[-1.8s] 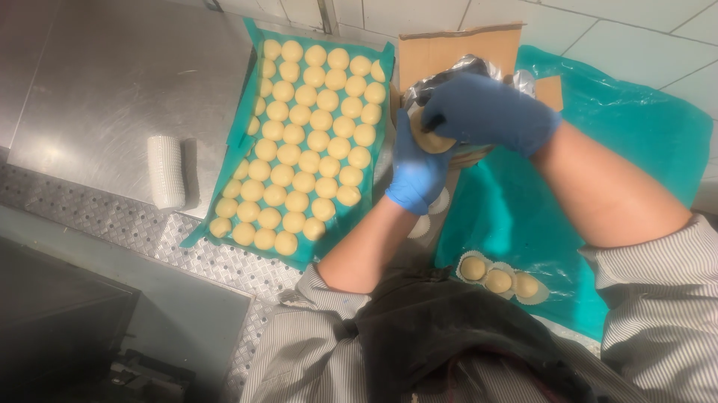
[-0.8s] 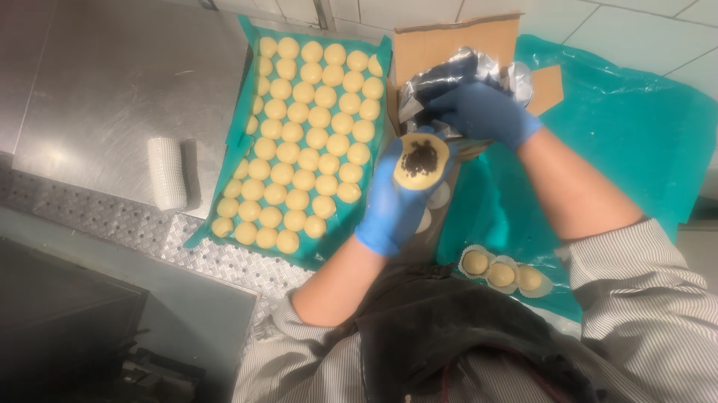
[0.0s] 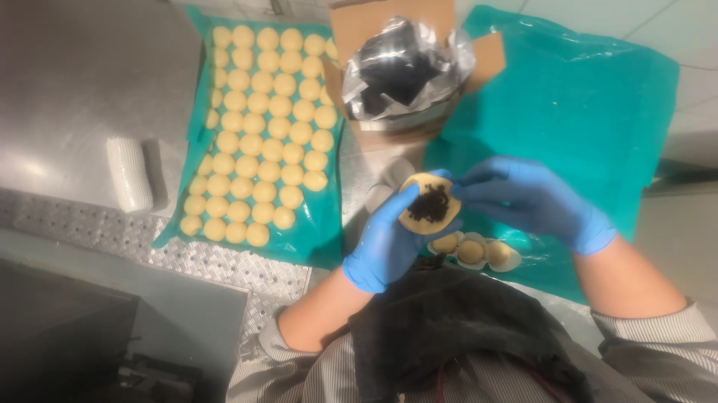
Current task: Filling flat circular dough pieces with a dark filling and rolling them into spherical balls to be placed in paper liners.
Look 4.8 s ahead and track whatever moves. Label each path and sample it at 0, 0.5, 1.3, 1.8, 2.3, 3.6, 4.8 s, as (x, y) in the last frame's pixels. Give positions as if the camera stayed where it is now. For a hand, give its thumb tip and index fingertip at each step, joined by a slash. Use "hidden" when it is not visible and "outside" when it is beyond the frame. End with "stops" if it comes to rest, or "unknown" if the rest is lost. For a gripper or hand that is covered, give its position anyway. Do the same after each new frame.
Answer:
pale yellow dough piece: (430, 204) (477, 216) (491, 215) (486, 223) (483, 228) (511, 226) (501, 223)
pinch of dark filling: (429, 204) (484, 217) (493, 218) (482, 229) (482, 231) (509, 229) (499, 222)
left hand: (419, 180)/(438, 171) (480, 200)/(475, 186) (496, 204)/(491, 194) (494, 217)/(491, 210) (487, 236)/(505, 225) (534, 226)/(538, 214) (504, 214)/(519, 198)
right hand: (469, 206)/(464, 198) (513, 225)/(507, 218) (515, 217)/(517, 189) (513, 228)/(510, 215) (505, 224)/(502, 219) (520, 232)/(527, 213) (516, 221)/(521, 218)

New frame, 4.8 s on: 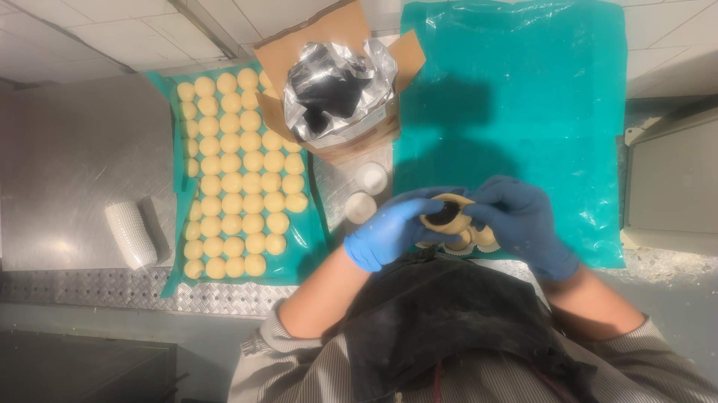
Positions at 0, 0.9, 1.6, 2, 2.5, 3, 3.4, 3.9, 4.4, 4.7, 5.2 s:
pale yellow dough piece: (447, 214) (450, 206) (453, 212) (451, 207) (451, 217) (450, 203) (449, 205) (449, 212) (447, 221) (445, 223) (428, 255)
pinch of dark filling: (444, 213) (448, 202) hidden hidden (449, 218) (452, 199) hidden hidden hidden hidden hidden
left hand: (440, 206)/(458, 186) (441, 201)/(459, 175) (457, 213)/(472, 174) (452, 200)/(474, 174) (447, 205)/(466, 175) (456, 198)/(471, 171) (455, 201)/(474, 178) (450, 206)/(468, 173) (444, 221)/(466, 199) (447, 203)/(464, 173) (430, 208)/(463, 185)
right hand: (463, 208)/(467, 204) (467, 203)/(472, 201) (466, 218)/(472, 208) (465, 216)/(470, 207) (462, 223)/(468, 211) (466, 206)/(467, 195) (466, 211)/(469, 210) (464, 216)/(468, 211) (454, 236)/(454, 218) (455, 226)/(457, 218) (443, 268)/(438, 246)

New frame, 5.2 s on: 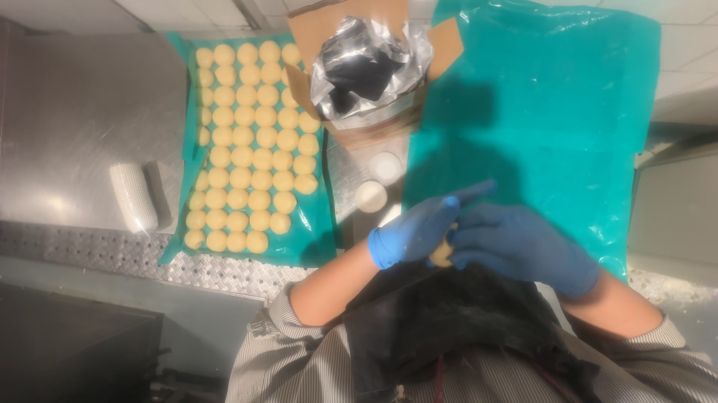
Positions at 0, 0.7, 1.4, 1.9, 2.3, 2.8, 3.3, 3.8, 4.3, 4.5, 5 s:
pale yellow dough piece: (443, 250) (383, 242) (390, 243) (401, 235) (405, 230) (404, 233) (401, 242) (363, 218) (338, 240) (316, 223) (350, 221)
left hand: (450, 203)/(484, 184) (337, 188)/(410, 170) (328, 227)/(382, 182) (345, 214)/(410, 181) (411, 210)/(430, 177) (372, 204)/(422, 172) (428, 256)/(428, 222) (377, 208)/(375, 203) (339, 221)/(346, 204) (311, 214)/(320, 204) (347, 211)/(346, 176)
right hand: (457, 264)/(453, 243) (395, 249)/(397, 243) (388, 234)/(404, 234) (401, 228)/(420, 228) (402, 252)/(420, 231) (398, 253)/(418, 233) (414, 245)/(399, 209) (403, 204)/(387, 213) (383, 209)/(353, 195) (386, 180)/(367, 161) (340, 246)/(329, 194)

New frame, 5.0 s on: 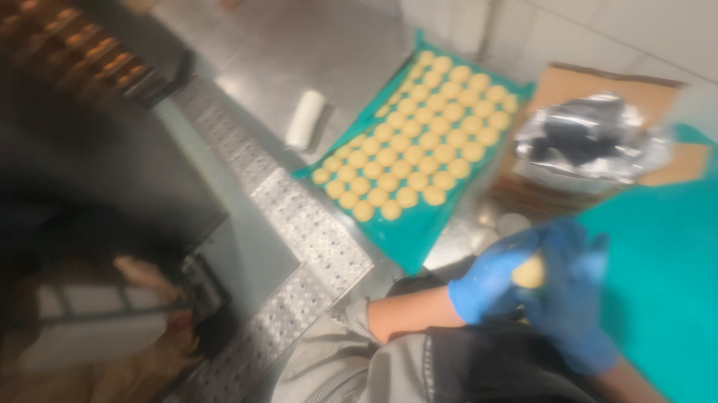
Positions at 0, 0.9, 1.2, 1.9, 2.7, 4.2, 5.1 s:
pale yellow dough piece: (530, 271) (640, 334) (647, 348) (672, 369) (676, 401) outside outside
white paper liner: (513, 226) (513, 226) (513, 226) (513, 226) (530, 233) (692, 350) outside
left hand: (532, 261)/(552, 232) (549, 250)/(627, 265) (596, 282)/(633, 276) (622, 296)/(691, 331) (522, 247)/(515, 244) (656, 333)/(650, 338) (675, 368)/(683, 361)
right hand: (509, 285)/(527, 235) (574, 325)/(602, 299) (562, 346)/(587, 319) (589, 348)/(622, 316) (664, 367)/(649, 362) outside outside/(712, 399)

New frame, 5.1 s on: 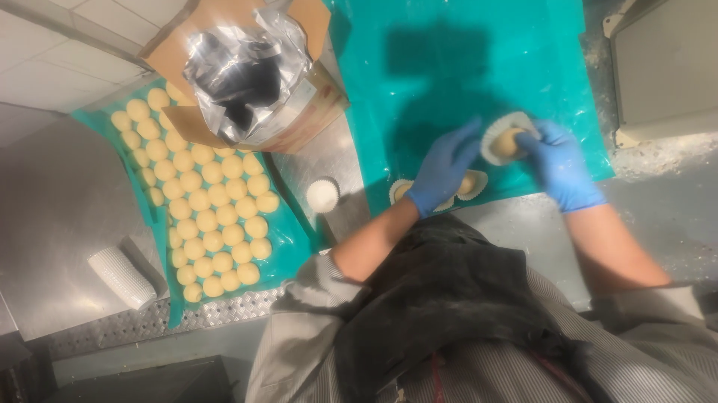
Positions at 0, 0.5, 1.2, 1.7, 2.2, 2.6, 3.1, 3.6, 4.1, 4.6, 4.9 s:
pale yellow dough piece: (510, 141) (488, 184) (483, 207) (483, 207) hidden hidden hidden hidden hidden hidden hidden
white paper liner: (507, 138) (487, 185) (482, 210) (482, 210) hidden hidden hidden hidden hidden hidden hidden
pale yellow dough piece: (260, 250) (260, 250) (262, 265) (265, 252) (343, 208) (369, 178) (381, 182) (389, 191) (395, 195) stops
left hand: (472, 148)/(476, 131) (474, 200)/(467, 191) (264, 243)/(275, 241) (257, 244)/(258, 253) (333, 214)/(344, 210) (364, 187)/(355, 164) (379, 182)/(373, 161) (388, 189)/(378, 176) stops
right hand: (516, 137)/(516, 127) (480, 177)/(480, 164) (474, 164)/(472, 157) (431, 170)/(425, 164) (390, 182)/(377, 178) (385, 189)/(386, 159) (392, 172)/(392, 163) (399, 187)/(397, 171) (402, 185)/(399, 174) (407, 181)/(402, 171) (402, 191)/(400, 179)

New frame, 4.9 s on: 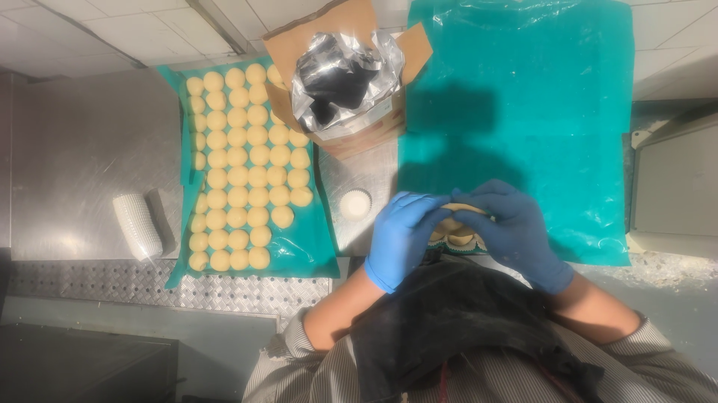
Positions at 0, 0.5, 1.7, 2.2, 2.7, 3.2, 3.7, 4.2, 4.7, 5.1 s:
left hand: (451, 211)/(447, 194) (453, 214)/(450, 199) (451, 224)/(443, 205) (445, 221)/(446, 206) (452, 221)/(450, 207) (451, 221)/(444, 205) (445, 215)/(440, 203) (451, 221)/(445, 206) (446, 224)/(438, 208) (434, 213)/(430, 206)
right hand: (455, 214)/(456, 204) (456, 219)/(458, 206) (458, 215)/(457, 211) (456, 222)/(458, 221) (457, 224)/(462, 217) (454, 217)/(456, 217) (457, 208)/(456, 209) (464, 203)/(458, 204) (459, 210)/(461, 215) (442, 222)/(441, 217)

